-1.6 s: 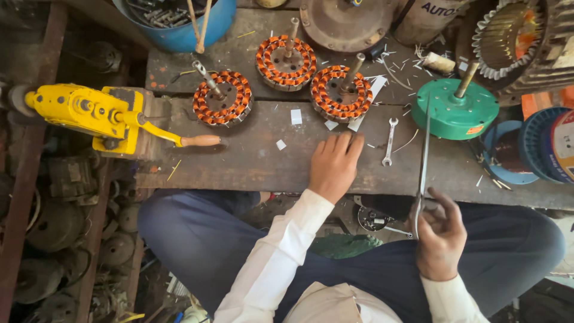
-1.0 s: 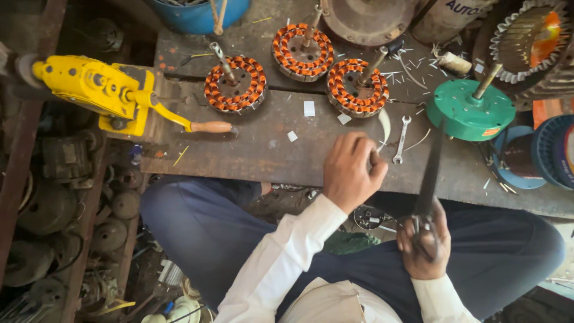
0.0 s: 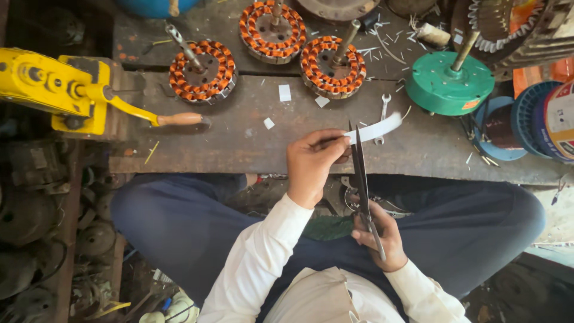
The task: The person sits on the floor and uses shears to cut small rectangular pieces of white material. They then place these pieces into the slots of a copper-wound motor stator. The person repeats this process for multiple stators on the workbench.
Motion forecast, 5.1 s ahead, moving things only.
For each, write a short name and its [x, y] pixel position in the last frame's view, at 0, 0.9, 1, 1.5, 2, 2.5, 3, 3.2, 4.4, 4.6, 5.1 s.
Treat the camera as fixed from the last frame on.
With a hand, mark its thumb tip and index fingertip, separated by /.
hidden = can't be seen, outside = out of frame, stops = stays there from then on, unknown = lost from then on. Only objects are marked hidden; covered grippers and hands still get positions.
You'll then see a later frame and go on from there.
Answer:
large metal shears: [363, 193] [360, 190] [360, 191] [361, 189] [358, 191] [378, 181] [384, 111] stops
long white insulation strip: [375, 131] [359, 121] stops
copper-wound stator with shaft: [273, 30] [273, 30] [273, 30] [273, 30] [273, 30] [273, 30] [273, 30] [273, 30] [293, 137] [300, 144] [306, 140]
small white insulation piece: hidden [342, 140] [343, 141] [347, 147] [343, 140] [330, 140] [343, 132] [356, 136] [347, 145] [344, 149] [348, 145]
left hand: [343, 142]/[343, 133] [337, 141]/[339, 132] [337, 141]/[340, 133] [343, 148]/[344, 141] [339, 146]/[337, 137] [328, 143]/[327, 129] [337, 136]/[339, 128] [352, 141]/[355, 133] [297, 133]/[299, 121] [304, 145]/[312, 132] [325, 173]/[303, 103]
right hand: [353, 237]/[352, 199] [353, 233]/[350, 202] [353, 232]/[349, 200] [355, 233]/[350, 201] [352, 235]/[348, 200] [363, 214]/[370, 185] [381, 146]/[390, 129] [361, 145]/[364, 131] [354, 149]/[355, 143] stops

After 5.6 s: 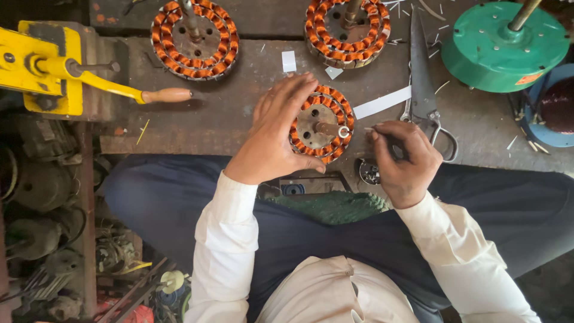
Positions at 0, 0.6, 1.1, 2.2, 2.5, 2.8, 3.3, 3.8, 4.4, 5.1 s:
small white insulation piece: [369, 129] [364, 129] [364, 130] [364, 126] [352, 137] [347, 142] [357, 141] [380, 136] [383, 131] [366, 141]
left hand: [322, 174]/[313, 81] [319, 143]/[323, 96] [350, 133]/[343, 130] [302, 103]/[295, 85] [298, 99]/[298, 84] [290, 97]/[298, 84] [298, 104]/[292, 82] [323, 137]/[327, 131] [339, 159]/[340, 160] [331, 156]/[326, 155]
right hand: [378, 133]/[382, 126] [374, 133]/[377, 127] [375, 134]/[379, 128] [376, 131]/[377, 124] [363, 141]/[366, 135] [357, 147]/[358, 140] [367, 144]/[369, 140] [391, 138]/[397, 136] [392, 134]/[398, 130] [376, 144]/[382, 139]

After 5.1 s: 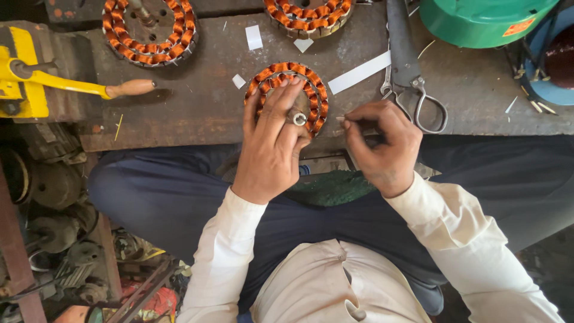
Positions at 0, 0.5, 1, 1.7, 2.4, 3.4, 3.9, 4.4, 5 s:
small white insulation piece: [341, 118] [327, 120] hidden hidden hidden hidden hidden hidden hidden
right hand: [352, 121]/[356, 115] [338, 124]/[339, 115] [323, 132]/[324, 121] [327, 128]/[325, 114] [330, 120]/[333, 109] [324, 125]/[325, 114] [327, 127]/[329, 113] [330, 127]/[328, 114] [343, 117]/[345, 108]

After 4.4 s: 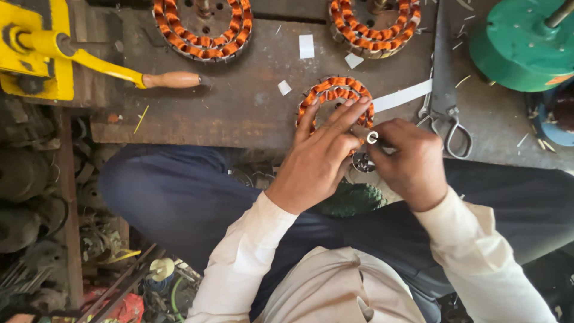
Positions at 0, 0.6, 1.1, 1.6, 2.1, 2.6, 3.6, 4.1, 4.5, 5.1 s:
large metal shears: [444, 94] [444, 94] [444, 94] [443, 97] [444, 102] [473, 147] [392, 190] [406, 169] stops
long white insulation strip: [403, 96] [403, 96] [403, 96] [403, 96] [402, 90] [417, 112] [490, 109] [520, 118] [521, 133] [426, 135]
left hand: [352, 153]/[353, 145] [356, 151]/[354, 146] [357, 152]/[354, 147] [352, 163]/[341, 162] [418, 170]/[406, 110] [384, 154]/[392, 128] [419, 133]/[446, 106] [447, 145]/[447, 127] stops
right hand: [372, 143]/[373, 131] [382, 135]/[383, 126] [381, 134]/[381, 128] [428, 140]/[442, 131] [445, 148]/[474, 122] [458, 206]/[481, 167] [396, 250]/[381, 189] [392, 220]/[396, 176] [399, 216]/[398, 176] [398, 216]/[397, 177]

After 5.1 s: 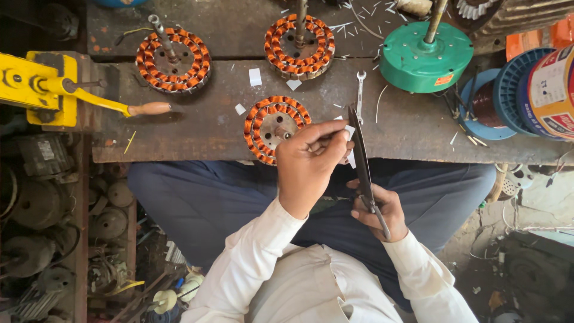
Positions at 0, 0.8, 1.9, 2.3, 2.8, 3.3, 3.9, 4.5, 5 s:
large metal shears: [365, 178] [384, 123] stops
small white insulation piece: [349, 131] [343, 191] [321, 131] [315, 134] [313, 133] [314, 136] [314, 134] [311, 133] hidden
left hand: [345, 136]/[346, 123] [335, 198]/[335, 190] [290, 136]/[292, 107] [284, 143]/[292, 95] [289, 132]/[296, 103] [292, 138]/[297, 112] [288, 144]/[302, 107] [294, 140]/[291, 118] [294, 136]/[289, 115]
right hand: [353, 216]/[351, 182] [374, 168]/[381, 153] [328, 136]/[329, 127] [325, 138]/[324, 132] [323, 138]/[322, 129] [323, 139]/[321, 133] [323, 139]/[321, 131] [321, 137]/[319, 130] [313, 141]/[310, 130]

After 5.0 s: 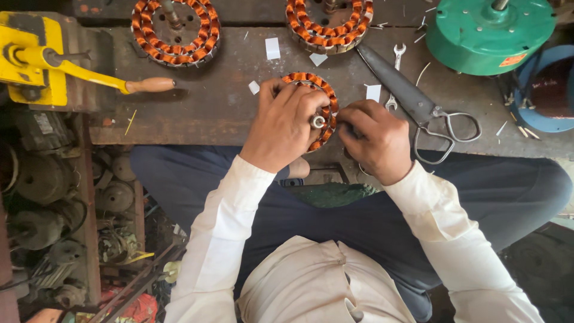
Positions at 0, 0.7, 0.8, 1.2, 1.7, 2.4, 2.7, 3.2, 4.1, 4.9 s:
large metal shears: [420, 105] [420, 105] [420, 105] [420, 105] [420, 105] [426, 109] [425, 106] [435, 94] stops
copper-wound stator with shaft: [300, 111] [294, 109] [294, 111] [292, 112] [292, 115] [305, 115] [301, 111] [310, 112] outside outside
left hand: [321, 121]/[320, 99] [311, 108]/[318, 91] [311, 109]/[318, 92] [310, 110]/[317, 94] [314, 112]/[319, 97] [322, 130]/[299, 87] [324, 111]/[273, 73] [322, 107]/[294, 78] outside outside
right hand: [343, 127]/[341, 115] [332, 121]/[330, 110] [336, 118]/[330, 106] [339, 114]/[336, 101] [336, 110]/[342, 105] [427, 124]/[450, 111] [437, 134]/[453, 105] [388, 157]/[401, 133] [375, 155]/[362, 144] [376, 154]/[359, 138]

